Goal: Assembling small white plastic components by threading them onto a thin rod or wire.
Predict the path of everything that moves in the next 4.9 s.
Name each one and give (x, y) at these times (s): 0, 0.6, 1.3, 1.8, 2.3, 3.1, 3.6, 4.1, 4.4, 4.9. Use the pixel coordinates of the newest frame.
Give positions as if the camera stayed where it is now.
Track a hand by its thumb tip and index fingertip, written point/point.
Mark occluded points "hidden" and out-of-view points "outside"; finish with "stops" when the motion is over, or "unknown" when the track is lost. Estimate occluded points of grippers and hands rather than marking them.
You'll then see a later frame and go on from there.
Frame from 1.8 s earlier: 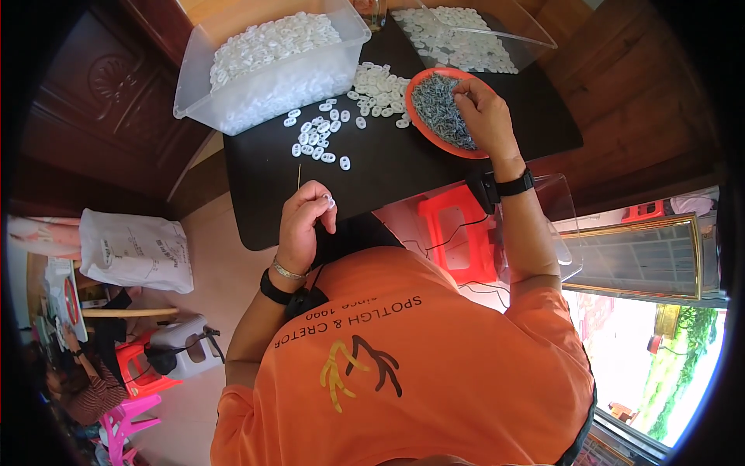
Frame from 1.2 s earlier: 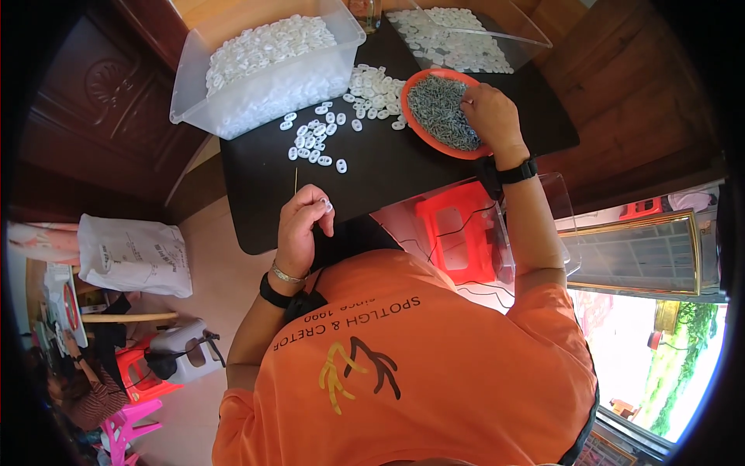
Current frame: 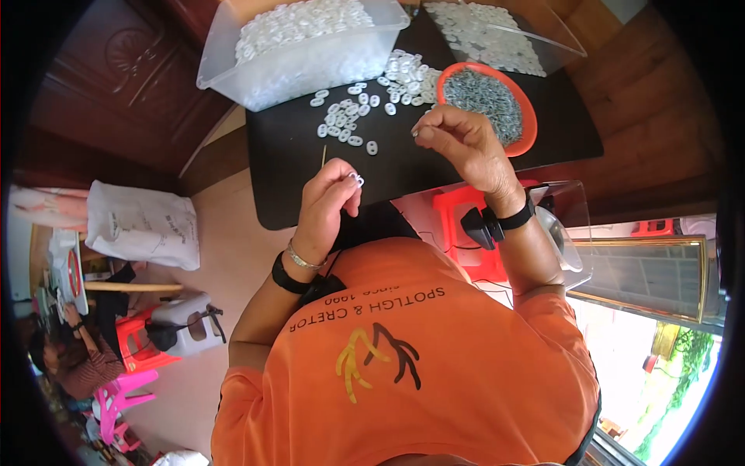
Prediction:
white oval plastic piece: (357, 179) (343, 183) (344, 185) (344, 186) (354, 165) (358, 181) (364, 190) (346, 179) (333, 178) (325, 179)
small metal spring: hidden hidden hidden hidden (402, 133) (363, 178) (366, 189) (350, 174) (337, 172) (329, 172)
left hand: (351, 178)/(357, 188) (336, 180)/(341, 192) (337, 183)/(342, 193) (337, 184)/(342, 194) (346, 165)/(353, 175) (354, 180)/(354, 191) (360, 190)/(355, 195) (341, 181)/(341, 190) (329, 178)/(332, 188) (322, 178)/(328, 186)
right hand: (423, 133)/(421, 136) (507, 98)/(509, 88) (491, 114)/(493, 111) (495, 103)/(498, 109) (412, 139)/(410, 131) (374, 176)/(375, 174) (377, 187)/(378, 185) (385, 152)/(376, 143) (381, 143)/(378, 131) (374, 162)/(373, 155)

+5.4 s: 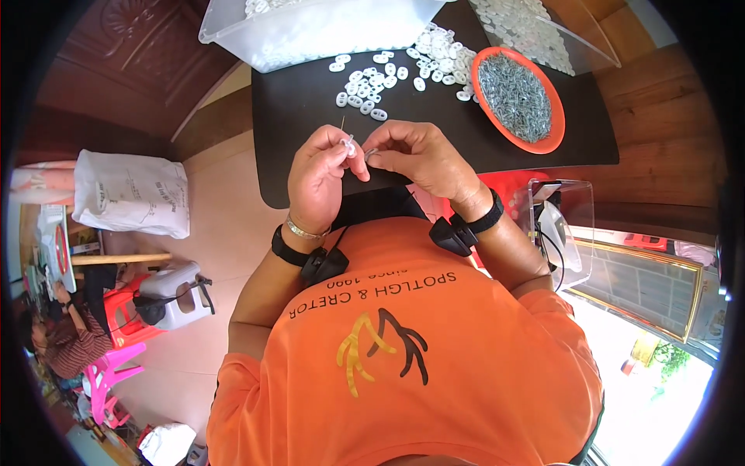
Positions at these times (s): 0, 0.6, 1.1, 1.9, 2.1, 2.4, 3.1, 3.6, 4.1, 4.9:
thin metal rod: (342, 121) (344, 121) (345, 119) (347, 119) (347, 119) (347, 119) (351, 120) (361, 121) (365, 126) (362, 127)
white oval plastic piece: (348, 147) (353, 148) (369, 143) (370, 144) (371, 145) (369, 145) (383, 147) (398, 153) (404, 161) (402, 167)
white oval plastic piece: (371, 155) (372, 135) (381, 126) (375, 130) (375, 135) (370, 135) (381, 138) (392, 143) (397, 154) (395, 162)
small metal spring: (352, 139) (358, 140) (374, 136) (374, 138) hidden hidden hidden hidden hidden hidden
left hand: (338, 145)/(349, 153) (347, 146)/(357, 153) (365, 143)/(367, 153) (364, 142)/(367, 154) (366, 142)/(369, 155) (365, 142)/(368, 154) (376, 142)/(384, 152) (389, 138)/(396, 154) (391, 145)/(400, 165) (388, 151)/(389, 171)
right hand: (374, 158)/(364, 148) (380, 139)/(372, 128) (394, 130)/(387, 121) (388, 136)/(383, 126) (389, 138)/(384, 129) (384, 140)/(379, 134) (385, 161)/(389, 138) (394, 169)/(396, 140) (399, 174)/(406, 148) (396, 180)/(402, 154)

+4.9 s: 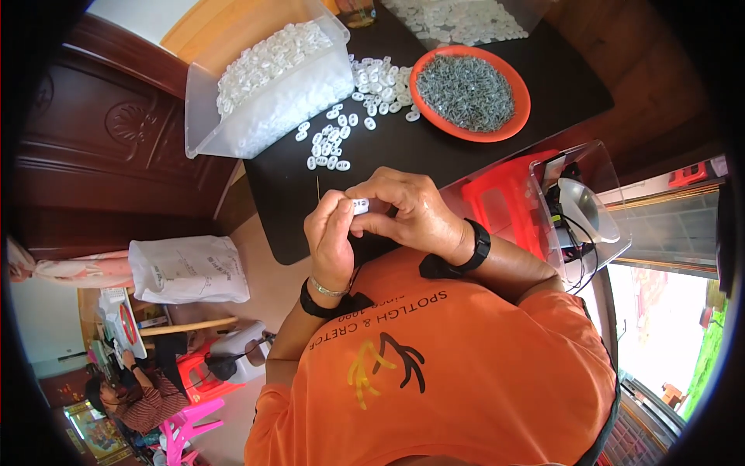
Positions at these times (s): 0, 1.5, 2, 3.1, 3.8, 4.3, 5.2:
white oval plastic piece: (360, 209) (382, 114) hidden hidden hidden hidden hidden
white oval plastic piece: (360, 204) (380, 112) hidden hidden hidden hidden hidden
white oval plastic piece: hidden hidden hidden (352, 162) (360, 219) stops
left hand: (343, 199)/(355, 214) (318, 213)/(332, 226) (324, 218)/(336, 227) (327, 211)/(340, 214) (357, 219)/(363, 222) stops
right hand: (358, 221)/(350, 199) (377, 121)/(380, 114) (358, 144)/(351, 140) (359, 165)/(365, 158) (371, 223)/(372, 214) (447, 103)/(441, 98) (444, 87)/(415, 83)

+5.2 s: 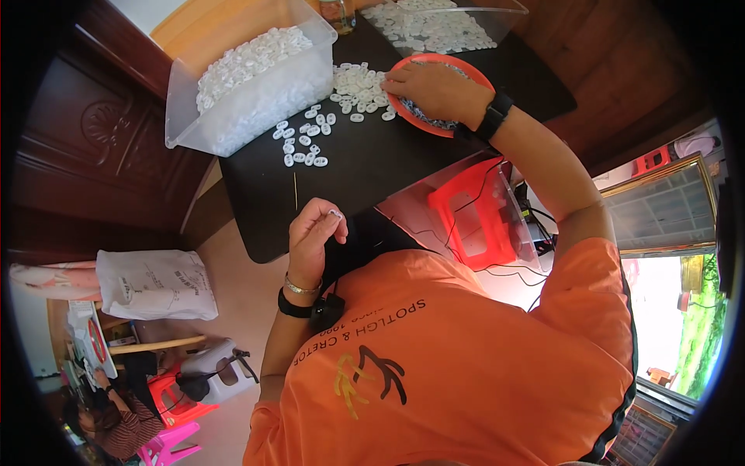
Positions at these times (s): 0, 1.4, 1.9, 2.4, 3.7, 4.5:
white oval plastic piece: (335, 213) (325, 201) (312, 200) (309, 210) hidden hidden
small metal spring: hidden hidden (324, 181) (307, 202) (308, 210) hidden
left hand: (333, 214)/(338, 220) (318, 196)/(327, 207) (308, 199)/(317, 206) (304, 212)/(314, 218) (309, 216)/(316, 225) unknown
right hand: (418, 91)/(390, 87) (402, 96)/(407, 104) (326, 175)/(331, 182) (308, 194)/(310, 204) (314, 211)/(324, 217) (325, 156)/(326, 147)

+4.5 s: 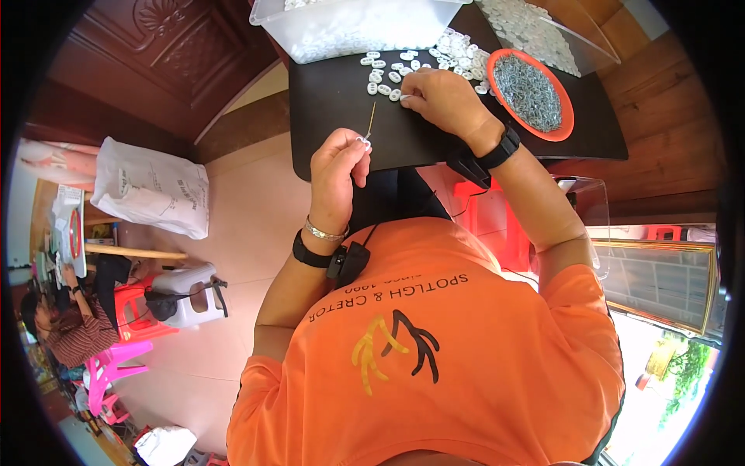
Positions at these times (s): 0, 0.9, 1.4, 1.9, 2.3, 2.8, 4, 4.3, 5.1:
white oval plastic piece: hidden (395, 138) (397, 142) (396, 144) (395, 145) (393, 147) hidden hidden (388, 154)
white oval plastic piece: (405, 98) (411, 121) (408, 129) (406, 129) (405, 134) hidden (406, 139) (404, 144) (409, 133)
small metal spring: hidden (399, 130) (401, 136) (400, 139) (399, 141) (397, 141) (400, 146) (398, 145) (391, 144)
right hand: (407, 100)/(410, 93) (422, 123)/(414, 116) (418, 132)/(411, 124) (416, 132)/(410, 123) (413, 138)/(405, 128) unknown

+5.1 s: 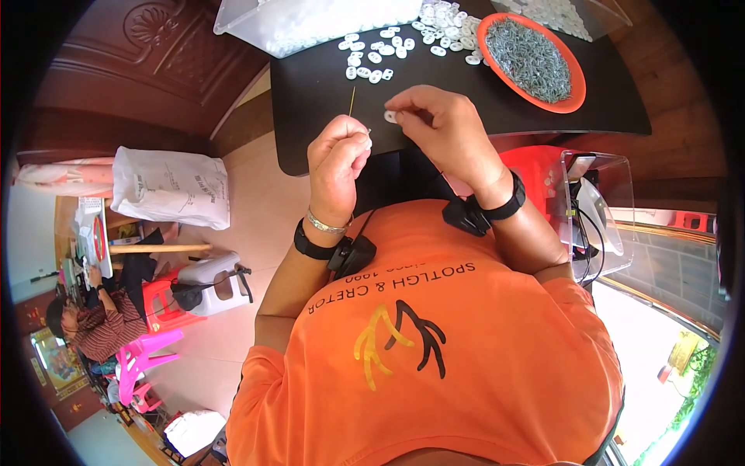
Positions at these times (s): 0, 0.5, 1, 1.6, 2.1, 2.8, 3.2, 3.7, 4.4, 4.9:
white oval plastic piece: (367, 142) (372, 139) (371, 133) (376, 137) (377, 141) (355, 132) (350, 133) (359, 135) stops
white oval plastic piece: (391, 116) (397, 107) (404, 96) (404, 96) (404, 96) (404, 96) (407, 90) (383, 86) (365, 112) (362, 119)
small metal spring: (369, 130) (374, 129) (375, 129) (381, 132) (381, 137) (358, 124) (352, 125) (362, 126) stops
left hand: (362, 138)/(367, 147) (363, 131)/(367, 144) (368, 136)/(377, 142) (372, 136)/(378, 149) (374, 140)/(376, 152) (354, 133)/(361, 144) (342, 132)/(353, 140) (348, 130)/(360, 141) stops
right hand: (404, 115)/(394, 105) (383, 131)/(374, 118) (383, 130)/(377, 125) (392, 130)/(385, 130) (390, 135)/(387, 136) (419, 102)/(413, 90) (409, 93)/(414, 84) (392, 80)/(375, 84) (377, 113)/(369, 104) (375, 120)/(366, 110)

